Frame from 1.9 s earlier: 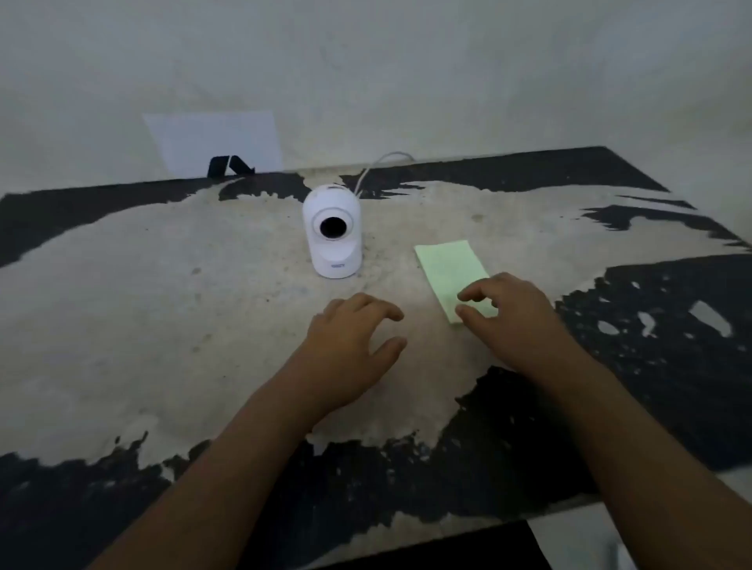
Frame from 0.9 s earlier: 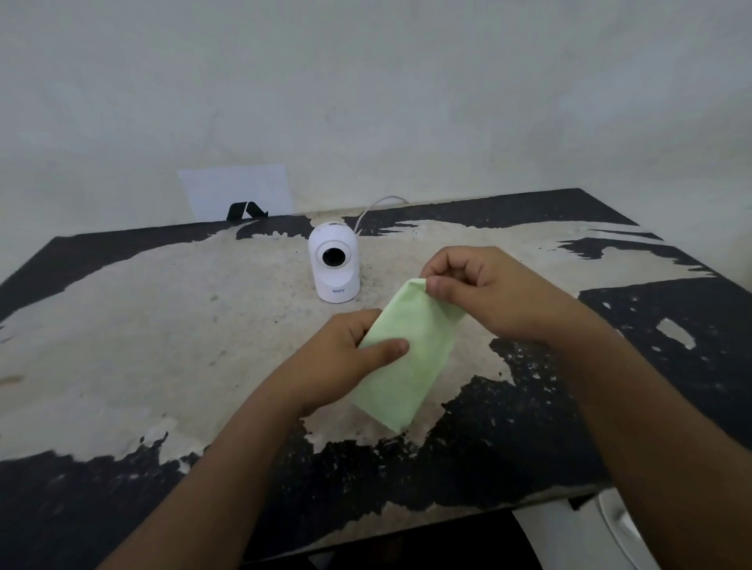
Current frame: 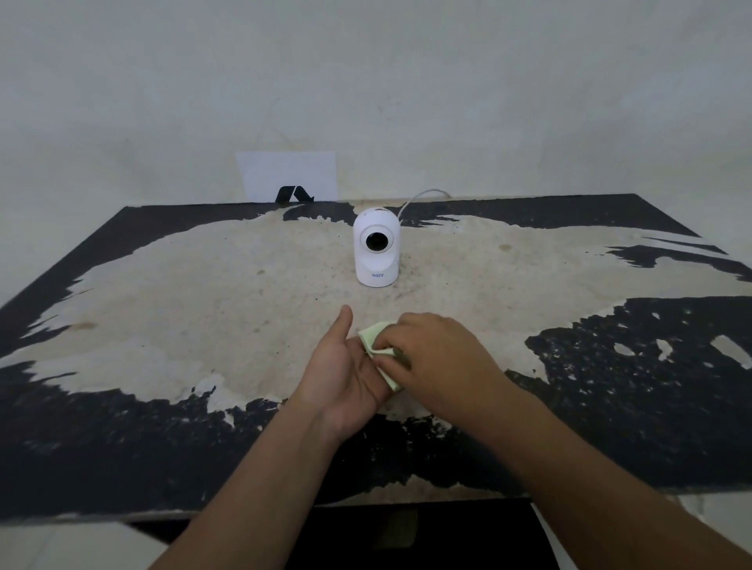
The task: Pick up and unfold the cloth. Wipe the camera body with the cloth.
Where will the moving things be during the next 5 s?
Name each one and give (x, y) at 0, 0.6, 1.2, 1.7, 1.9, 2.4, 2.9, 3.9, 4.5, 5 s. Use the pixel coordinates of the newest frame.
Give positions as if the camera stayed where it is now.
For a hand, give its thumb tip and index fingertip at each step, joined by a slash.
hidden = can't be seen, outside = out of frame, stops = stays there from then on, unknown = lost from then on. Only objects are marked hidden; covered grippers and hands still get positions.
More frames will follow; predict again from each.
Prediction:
light green cloth: (380, 348) (391, 309) (435, 248) (389, 266) (389, 229) (391, 242) (391, 241) (377, 271) (346, 247) (359, 226)
left hand: (355, 306)/(416, 327) (372, 279)/(395, 276) (379, 274)/(349, 235) (394, 271)/(364, 236) (390, 275)/(360, 235) (388, 277)/(359, 235) (388, 279)/(360, 236) (368, 255)/(371, 261) (347, 251)/(356, 244) (355, 235)/(354, 212)
right hand: (370, 350)/(373, 344) (388, 294)/(377, 289) (443, 230)/(437, 230) (403, 216)/(387, 229) (401, 197)/(388, 208) (407, 199)/(388, 215) (409, 191)/(387, 208) (381, 258)/(376, 239) (390, 216)/(387, 211) (391, 215)/(388, 210)

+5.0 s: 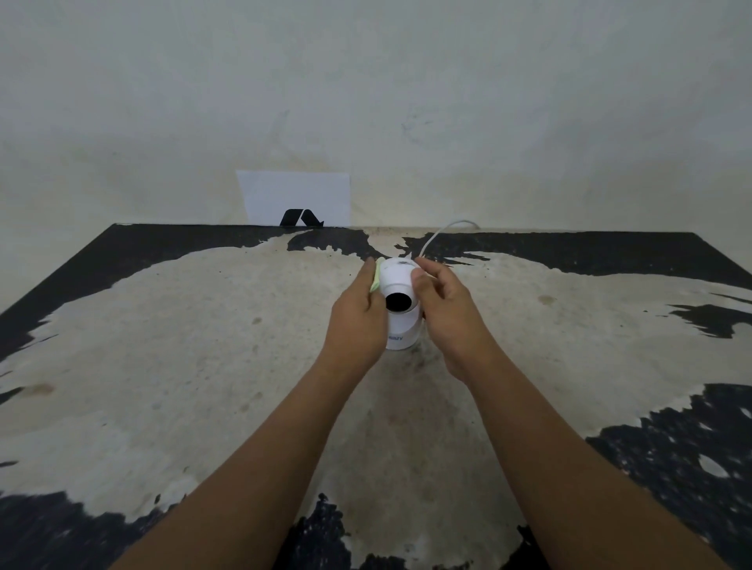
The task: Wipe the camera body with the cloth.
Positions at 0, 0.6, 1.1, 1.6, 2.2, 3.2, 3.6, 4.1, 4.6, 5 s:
light green cloth: (376, 277) (373, 284) (375, 286) (378, 346) (431, 236) (409, 255) (377, 270) (391, 259) (414, 294) (433, 322)
left hand: (371, 290)/(371, 259) (374, 297)/(378, 268) (373, 295)/(374, 265) (362, 331)/(384, 310) (352, 299)/(346, 278) (414, 333)/(379, 292) (415, 335)/(380, 290) (402, 327)/(382, 295) (414, 337)/(378, 292) (409, 341)/(374, 298)
right hand: (416, 270)/(412, 259) (416, 270)/(412, 260) (417, 269)/(412, 258) (424, 261)/(419, 253) (438, 224)/(441, 233) (398, 265)/(403, 251) (354, 258)/(361, 270) (357, 293)/(380, 254) (386, 235)/(393, 269) (436, 319)/(421, 310)

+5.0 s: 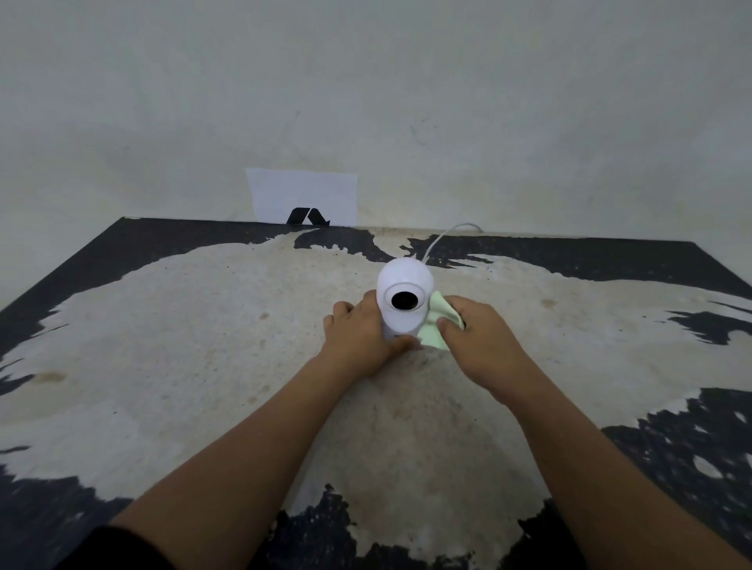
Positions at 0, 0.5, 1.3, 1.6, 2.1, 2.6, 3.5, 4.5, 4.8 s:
light green cloth: (438, 321) (404, 344) (399, 331) (421, 326) (398, 330) (421, 337) (421, 335) (413, 334) (405, 335)
left hand: (413, 339)/(380, 297) (404, 348)/(395, 330) (397, 314)/(375, 294) (425, 310)/(377, 293) (390, 311)/(379, 296) (422, 318)/(379, 297) (430, 319)/(378, 304) (370, 278)/(371, 266) (386, 266)/(396, 265)
right hand: (442, 318)/(427, 309) (410, 337)/(407, 330) (417, 263)/(411, 259) (418, 263)/(412, 258) (419, 264)/(413, 257) (419, 264)/(412, 259) (420, 265)/(414, 259) (418, 329)/(434, 341) (404, 332)/(429, 318)

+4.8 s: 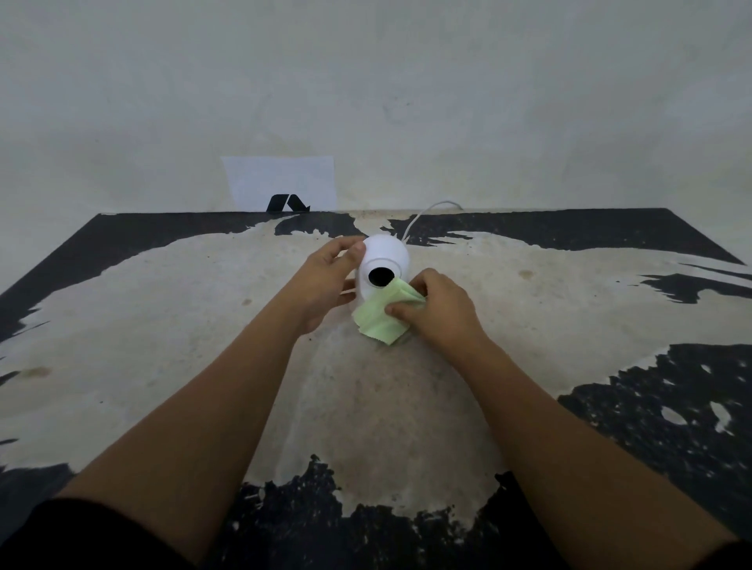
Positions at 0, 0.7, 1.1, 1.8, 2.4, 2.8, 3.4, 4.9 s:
light green cloth: (385, 311) (370, 324) (397, 316) (397, 317) (365, 311) (397, 306) (377, 274) (392, 263)
left hand: (362, 243)/(372, 243) (363, 246)/(369, 246) (362, 246)/(368, 245) (362, 245)/(369, 243) (363, 245)/(371, 241) (376, 291)/(346, 251) (359, 266)/(358, 266) (386, 262)/(366, 248)
right hand: (384, 308)/(408, 294) (370, 322)/(403, 274) (389, 312)/(400, 271) (392, 315)/(399, 273) (366, 306)/(401, 287) (399, 297)/(407, 309) (396, 235)/(387, 231) (391, 240)/(386, 238)

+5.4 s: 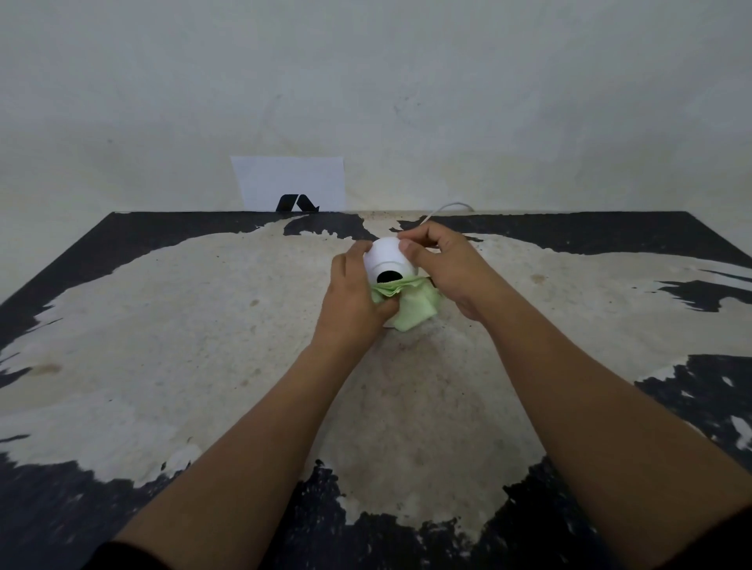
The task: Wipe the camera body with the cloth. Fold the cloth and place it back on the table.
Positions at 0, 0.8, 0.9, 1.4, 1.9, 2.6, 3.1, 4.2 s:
light green cloth: (408, 301) (386, 279) (369, 269) (386, 225) (376, 257) (363, 299) (407, 330) (542, 351)
left hand: (395, 298)/(369, 248) (369, 270)/(366, 264) (356, 262)/(350, 273) (374, 229)/(374, 225) (377, 214)/(403, 259) (369, 317)/(380, 324) (384, 316)/(398, 312) (518, 337)/(553, 351)
right hand: (402, 241)/(396, 239) (402, 242)/(395, 238) (404, 243)/(395, 238) (403, 245)/(409, 238) (404, 246)/(426, 229) (402, 246)/(404, 247) (439, 301)/(435, 306) (550, 326)/(516, 335)

